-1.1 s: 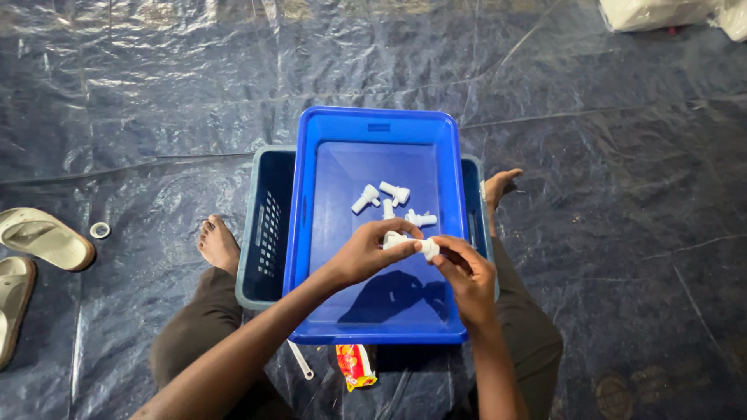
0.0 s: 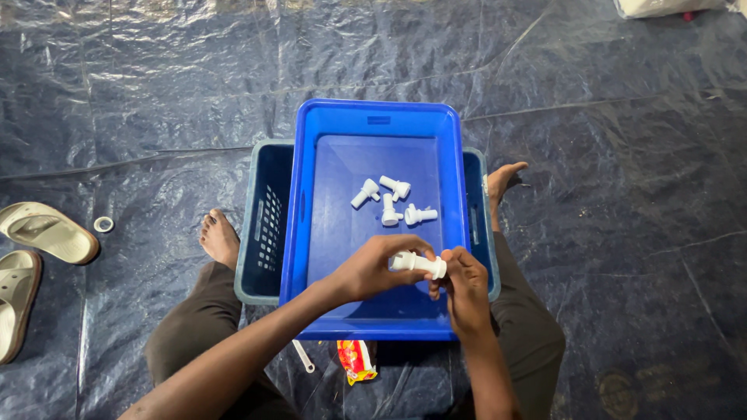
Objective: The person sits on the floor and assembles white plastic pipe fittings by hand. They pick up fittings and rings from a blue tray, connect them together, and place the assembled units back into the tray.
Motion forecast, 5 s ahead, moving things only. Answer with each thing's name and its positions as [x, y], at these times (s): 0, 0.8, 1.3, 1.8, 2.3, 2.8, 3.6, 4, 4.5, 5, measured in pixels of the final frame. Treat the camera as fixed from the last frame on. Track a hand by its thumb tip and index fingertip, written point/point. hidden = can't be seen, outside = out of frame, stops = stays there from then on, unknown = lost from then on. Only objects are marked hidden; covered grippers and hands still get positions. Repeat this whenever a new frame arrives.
white plastic pipe fitting with ring: [418, 264] [415, 251] [415, 263] [425, 258] [423, 255] [430, 251] [412, 261] [412, 260] [409, 258] [417, 258]
left hand: [425, 279]/[432, 258] [426, 264]/[427, 246] [426, 278]/[431, 260] [417, 248]/[416, 260] [406, 265]/[428, 244] [405, 272]/[421, 238] [400, 243]/[406, 250] [400, 254]/[411, 244] [403, 265]/[409, 247] [403, 268]/[417, 236]
right hand: [450, 255]/[441, 264] [438, 264]/[436, 260] [440, 273]/[433, 268] [442, 275]/[445, 270] [451, 262]/[432, 274] [453, 265]/[441, 272] [432, 274]/[428, 285] [430, 269]/[421, 281] [428, 272]/[421, 279] [446, 264]/[425, 278]

